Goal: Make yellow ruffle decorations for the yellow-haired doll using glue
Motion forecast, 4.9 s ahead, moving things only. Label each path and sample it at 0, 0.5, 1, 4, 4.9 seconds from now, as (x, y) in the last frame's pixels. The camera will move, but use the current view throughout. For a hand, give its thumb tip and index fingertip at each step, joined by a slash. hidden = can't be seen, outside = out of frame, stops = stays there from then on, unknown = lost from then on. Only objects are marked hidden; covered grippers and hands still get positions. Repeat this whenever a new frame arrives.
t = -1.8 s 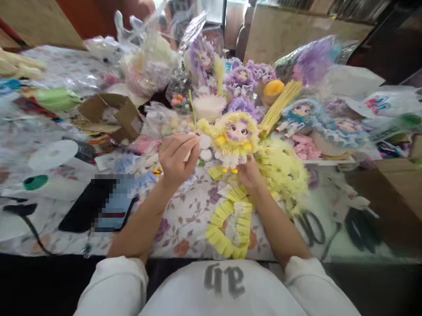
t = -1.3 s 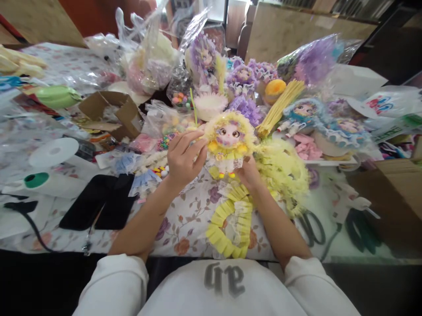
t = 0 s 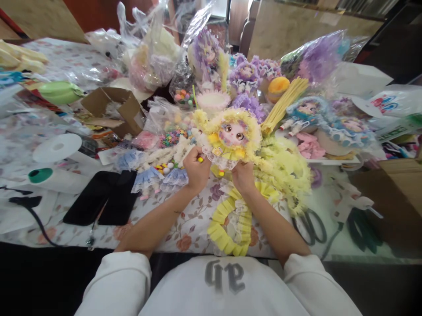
yellow-haired doll with cream hat: (231, 140) (238, 137) (232, 140) (226, 139) (240, 140)
left hand: (210, 153)/(206, 159) (218, 157)/(214, 157) (210, 153)/(211, 156) (225, 164)/(225, 165) (227, 159)/(223, 165)
right hand: (228, 158)/(233, 146) (234, 155)/(242, 145) (231, 157)/(236, 147) (240, 154)/(234, 159) unknown

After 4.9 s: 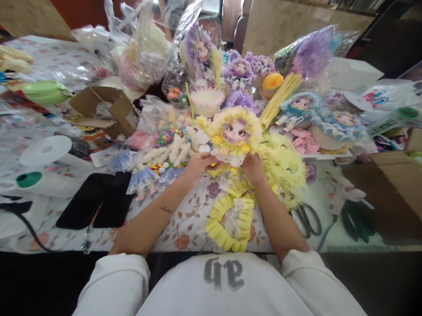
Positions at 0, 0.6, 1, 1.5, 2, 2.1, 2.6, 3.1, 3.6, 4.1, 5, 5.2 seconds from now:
yellow-haired doll with cream hat: (235, 138) (238, 137) (232, 140) (235, 136) (230, 138) (236, 136) (225, 143) (223, 145) (222, 145) (226, 143) (227, 143) (231, 143)
left hand: (222, 157)/(219, 163) (225, 157)/(224, 160) (215, 152)/(211, 155) (230, 165)/(227, 164) (226, 162)/(223, 162) (218, 157)/(211, 156) (220, 159)/(225, 156) (225, 161)/(219, 158) (224, 162)/(220, 157) (218, 157)/(225, 153) (227, 174)/(233, 163) (219, 166)/(220, 161)

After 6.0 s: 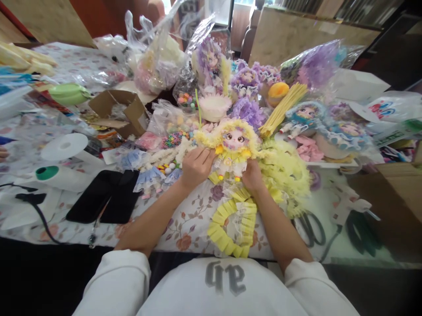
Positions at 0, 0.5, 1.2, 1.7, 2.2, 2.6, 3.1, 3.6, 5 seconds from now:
yellow-haired doll with cream hat: (234, 147) (234, 148) (232, 145) (233, 144) (234, 143) (235, 143) (234, 148) (224, 156) (224, 160)
left hand: (217, 156)/(216, 152) (217, 154)/(213, 154) (218, 152)/(213, 156) (238, 158)/(235, 161) (239, 157)/(235, 158) (238, 150)/(237, 150) (206, 127)/(205, 127) (197, 151)/(198, 147) (222, 153)/(216, 145)
right hand: (243, 160)/(246, 158) (244, 158)/(247, 156) (242, 158)/(245, 158) (242, 159)/(246, 156) (241, 159)/(246, 155) (241, 158)/(244, 155) (245, 157)/(245, 160) (236, 163)/(236, 161) unknown

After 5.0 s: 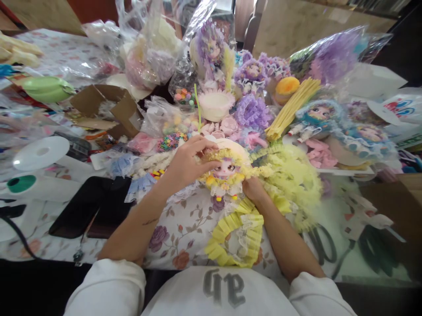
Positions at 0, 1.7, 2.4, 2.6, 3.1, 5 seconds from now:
yellow-haired doll with cream hat: (227, 171) (234, 162) (232, 163) (231, 158) (228, 158) (225, 169)
left hand: (225, 164)/(218, 152) (214, 159)/(214, 146) (216, 161)/(213, 158) (217, 155)/(213, 150) (225, 162)/(215, 160) unknown

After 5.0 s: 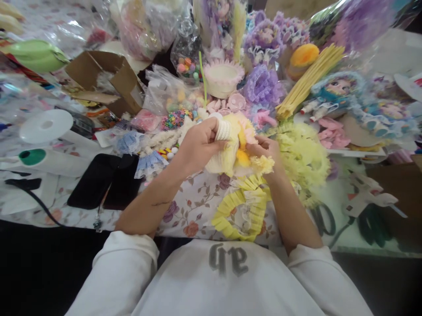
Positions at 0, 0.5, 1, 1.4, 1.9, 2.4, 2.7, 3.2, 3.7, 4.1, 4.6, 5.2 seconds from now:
yellow-haired doll with cream hat: (234, 145) (234, 147) (233, 143) (216, 123) (223, 125) (221, 121) (220, 126) (218, 121) (219, 119) (220, 118) (219, 119) (215, 119)
white hot glue gun: (370, 192) (370, 192) (370, 192) (370, 192) (370, 192) (370, 192) (370, 192) (370, 192) (370, 192) (393, 198) (318, 200) (256, 148)
right hand: (244, 146)/(242, 145) (243, 146)/(243, 148) (267, 133)/(254, 137) (342, 186)/(336, 180) (234, 152)/(225, 145) (235, 136)/(231, 138) (254, 150)/(249, 141) unknown

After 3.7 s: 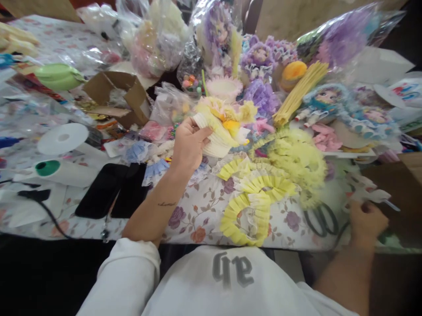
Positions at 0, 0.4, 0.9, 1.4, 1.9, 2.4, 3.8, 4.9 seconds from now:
yellow-haired doll with cream hat: (223, 127) (224, 126) (223, 127) (219, 127) (220, 130) (221, 136) stops
white hot glue gun: (366, 190) (385, 191) (314, 184) (260, 150) (259, 151) (259, 160) (256, 148) (254, 151)
left hand: (212, 128)/(204, 120) (219, 127)/(206, 121) (214, 130)/(205, 123) (219, 135)/(213, 124) (222, 136)/(218, 126) (213, 139)/(210, 135) (219, 137)/(216, 130) (215, 138)/(216, 130)
right hand: (350, 200)/(350, 205) (346, 197)/(348, 199) (274, 195)/(270, 184) (246, 167)/(249, 171) (250, 167)/(252, 174) (251, 175)/(253, 180) (248, 164)/(251, 179) (247, 168)/(250, 181)

